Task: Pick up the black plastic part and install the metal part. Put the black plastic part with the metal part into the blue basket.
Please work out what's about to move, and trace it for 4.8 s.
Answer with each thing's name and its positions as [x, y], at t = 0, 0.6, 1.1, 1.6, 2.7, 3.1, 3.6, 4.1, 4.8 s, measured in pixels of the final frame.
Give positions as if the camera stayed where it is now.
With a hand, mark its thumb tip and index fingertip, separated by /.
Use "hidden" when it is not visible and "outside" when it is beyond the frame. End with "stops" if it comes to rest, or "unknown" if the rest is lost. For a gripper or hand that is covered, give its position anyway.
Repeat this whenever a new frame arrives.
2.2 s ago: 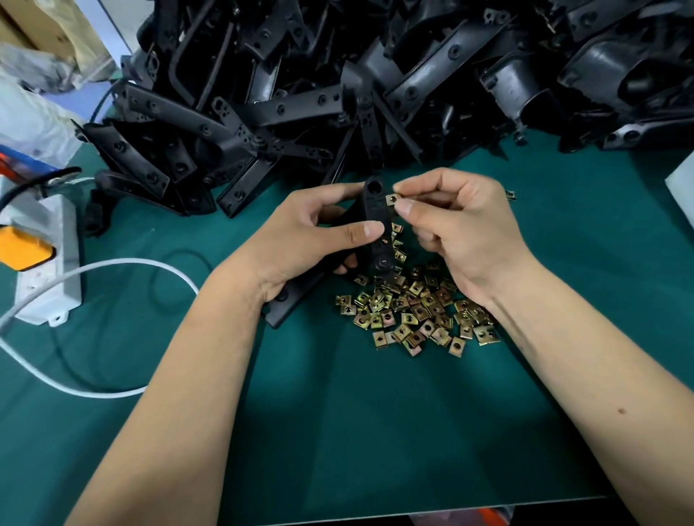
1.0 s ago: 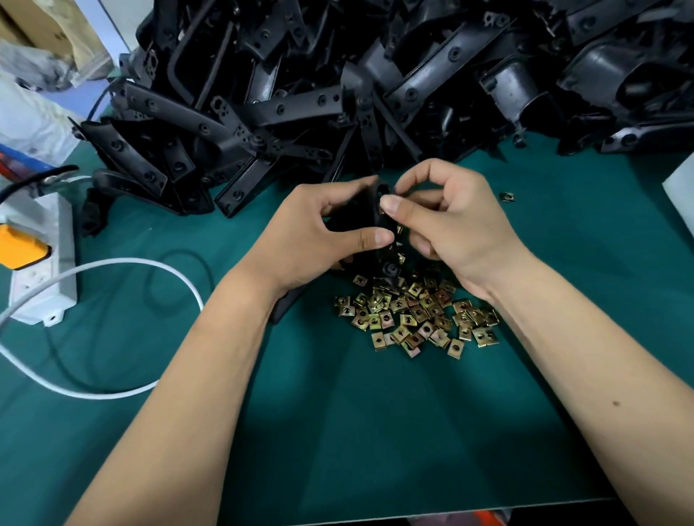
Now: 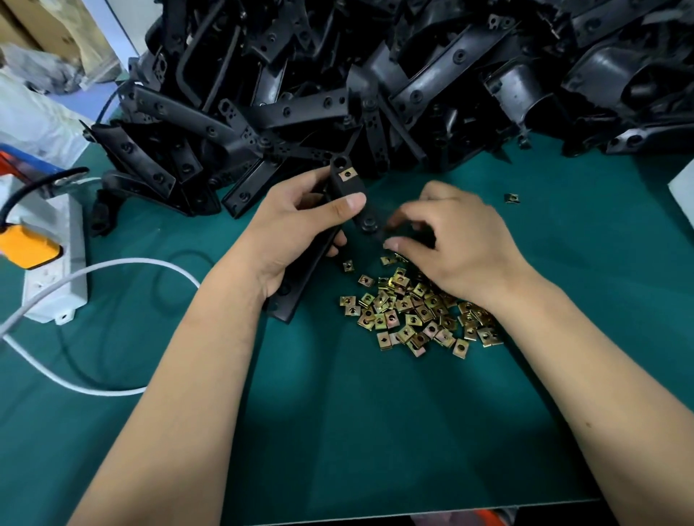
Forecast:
black plastic bracket: [331, 197] [346, 207] [346, 206] [353, 211] [344, 209] [368, 176] outside outside hidden
brass clip nut: [347, 174] [364, 179] [366, 181] [378, 187] [364, 184] [393, 143] hidden hidden hidden
brass clip nut: [388, 245] [394, 209] [389, 215] [387, 226] [379, 218] [415, 178] hidden hidden hidden
left hand: [365, 201]/[356, 180] [373, 238]/[369, 185] [380, 242]/[363, 178] [398, 250]/[361, 164] [381, 239]/[368, 194] [376, 189]/[369, 144] outside outside outside
right hand: [385, 239]/[386, 227] [407, 210]/[390, 203] [397, 219]/[400, 216] [395, 226]/[396, 208] [416, 199]/[393, 191] [417, 199]/[415, 189] outside outside outside

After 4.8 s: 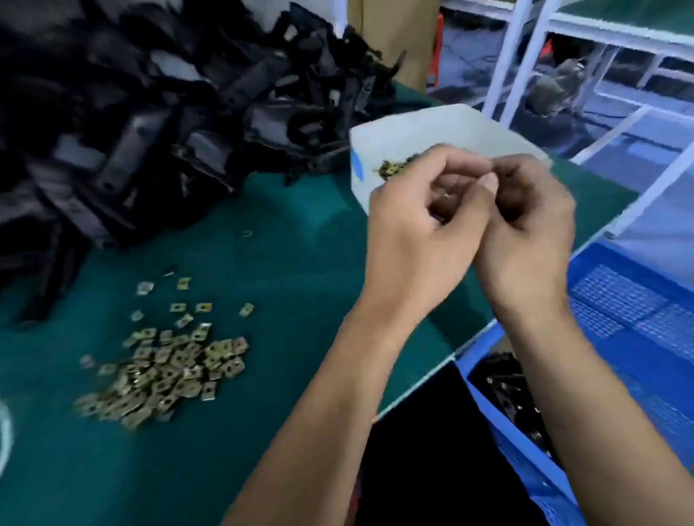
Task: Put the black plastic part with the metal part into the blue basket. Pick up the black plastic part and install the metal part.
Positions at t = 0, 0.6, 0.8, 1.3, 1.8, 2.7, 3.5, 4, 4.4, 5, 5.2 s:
black plastic bracket: outside outside outside outside outside outside outside outside outside [2, 295] outside
brass clip nut: hidden hidden hidden [76, 327] [68, 304] [81, 292] [85, 309] [88, 285] [78, 287] [83, 303] [79, 294]
left hand: [475, 188]/[483, 183] outside outside outside/[10, 282] outside [34, 308]/outside [77, 319]/[62, 311] [28, 311]/[28, 315] [26, 311]/[34, 318] [67, 320]/[24, 340] [61, 311]/[26, 331]
right hand: [476, 188]/[464, 182] [55, 381]/[69, 378] [70, 353]/[79, 354] [90, 326]/[63, 322] [87, 299]/[59, 307] [90, 307]/[86, 291] [94, 320]/[81, 312] [101, 283]/[82, 275] [86, 284]/[86, 275] [91, 300]/[98, 280] [86, 289]/[95, 272]

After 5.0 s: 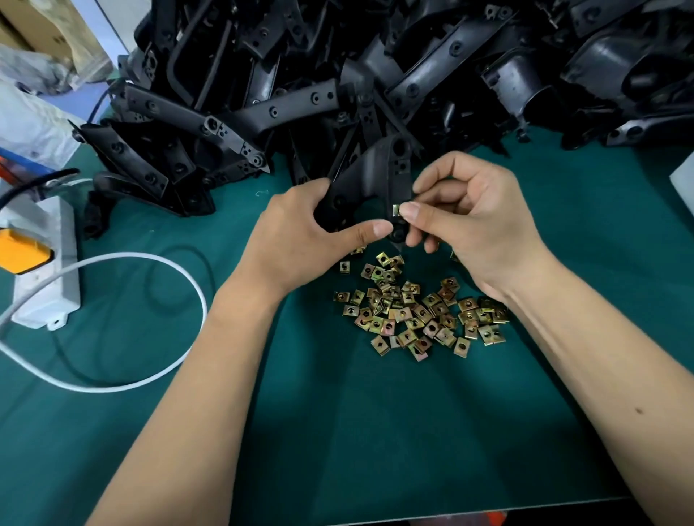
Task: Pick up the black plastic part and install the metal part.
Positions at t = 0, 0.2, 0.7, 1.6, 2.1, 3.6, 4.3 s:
black plastic bracket: [371, 179] [365, 172] [312, 148] [310, 165] [361, 168] [382, 201] [428, 173]
brass clip nut: [397, 210] [394, 201] [347, 150] [302, 110] [384, 191] [417, 231] hidden
brass clip nut: hidden hidden hidden [358, 264] hidden [410, 189] [460, 154]
left hand: [388, 221]/[337, 225] [387, 211]/[341, 217] [330, 159]/[306, 189] [280, 120]/[331, 188] [371, 184]/[337, 225] [416, 226]/[333, 243] [463, 189]/[368, 227]
right hand: [404, 210]/[419, 193] [404, 198]/[413, 185] [359, 246]/[354, 235] [364, 254]/[346, 238] [389, 212]/[381, 201] [415, 186]/[425, 175] [486, 175]/[471, 150]

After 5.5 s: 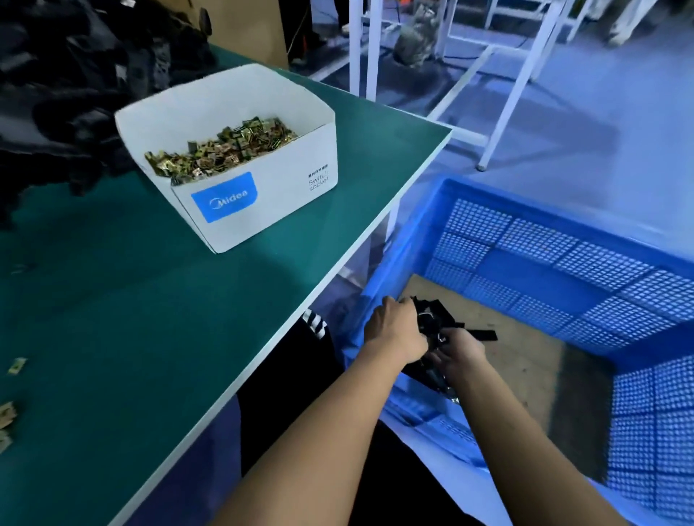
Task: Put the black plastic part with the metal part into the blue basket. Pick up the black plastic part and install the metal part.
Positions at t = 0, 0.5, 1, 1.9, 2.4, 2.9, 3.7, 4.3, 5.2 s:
left hand: [418, 334]/[404, 313] [356, 184]/[361, 186] outside outside outside outside outside outside outside
right hand: [439, 336]/[438, 335] [378, 184]/[370, 178] outside outside outside outside outside outside outside

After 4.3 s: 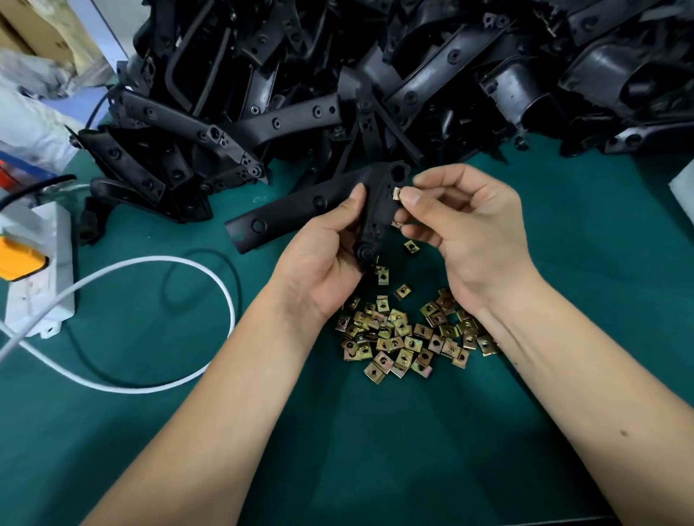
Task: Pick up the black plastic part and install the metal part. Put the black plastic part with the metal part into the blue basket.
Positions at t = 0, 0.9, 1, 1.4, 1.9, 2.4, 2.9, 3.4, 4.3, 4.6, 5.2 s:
black plastic bracket: [342, 195] [296, 184] [303, 179] [327, 182] [340, 185] [354, 184] [353, 182] [356, 193] [672, 131] outside outside
brass clip nut: [397, 194] [343, 154] [348, 149] [373, 155] [389, 163] [404, 164] [403, 155] [411, 175] hidden hidden hidden
brass clip nut: hidden [375, 263] [379, 258] [383, 212] [389, 204] [398, 205] [396, 199] [396, 215] hidden hidden hidden
left hand: [364, 195]/[388, 190] [327, 177]/[333, 170] [333, 181]/[336, 174] [356, 191]/[361, 185] [370, 196]/[380, 185] [385, 202]/[391, 201] [382, 194]/[397, 192] [383, 210]/[405, 209] [652, 181]/[645, 184] outside outside
right hand: [403, 199]/[414, 189] [376, 275]/[381, 265] [387, 263]/[380, 253] [386, 218]/[382, 207] [396, 211]/[409, 194] [401, 210]/[417, 182] [408, 183]/[406, 177] [401, 218]/[402, 181] outside outside outside

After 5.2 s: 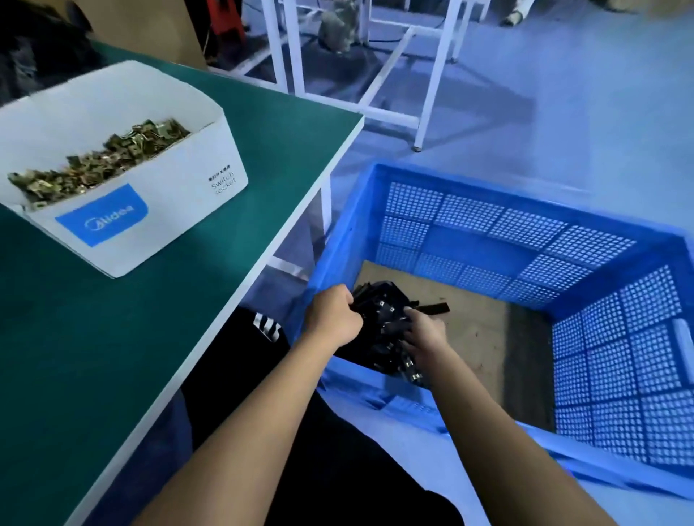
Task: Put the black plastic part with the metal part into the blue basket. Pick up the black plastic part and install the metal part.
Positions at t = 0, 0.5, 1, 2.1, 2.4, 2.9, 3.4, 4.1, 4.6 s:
left hand: [348, 317]/[354, 305] [303, 210]/[310, 201] outside outside outside outside outside outside outside
right hand: [402, 310]/[403, 316] [335, 197]/[326, 196] outside outside outside outside outside outside outside

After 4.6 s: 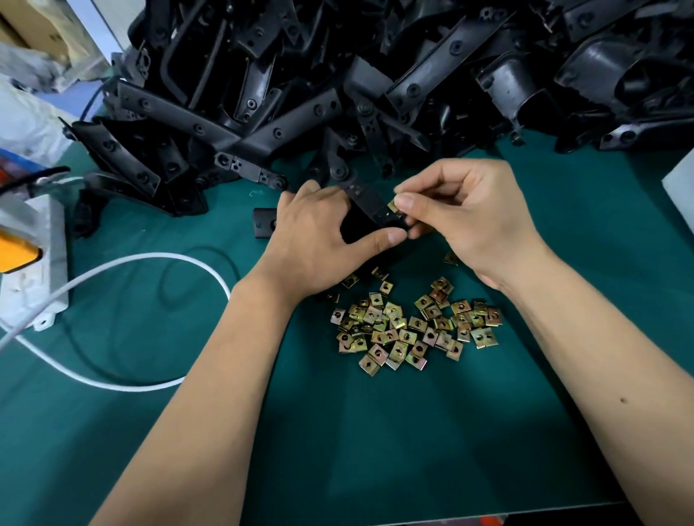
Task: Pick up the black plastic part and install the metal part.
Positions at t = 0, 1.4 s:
black plastic bracket: [358, 212] [307, 182]
brass clip nut: [394, 205] [336, 171]
left hand: [401, 227]/[375, 208] [339, 168]/[310, 213]
right hand: [398, 201]/[399, 196] [375, 236]/[382, 228]

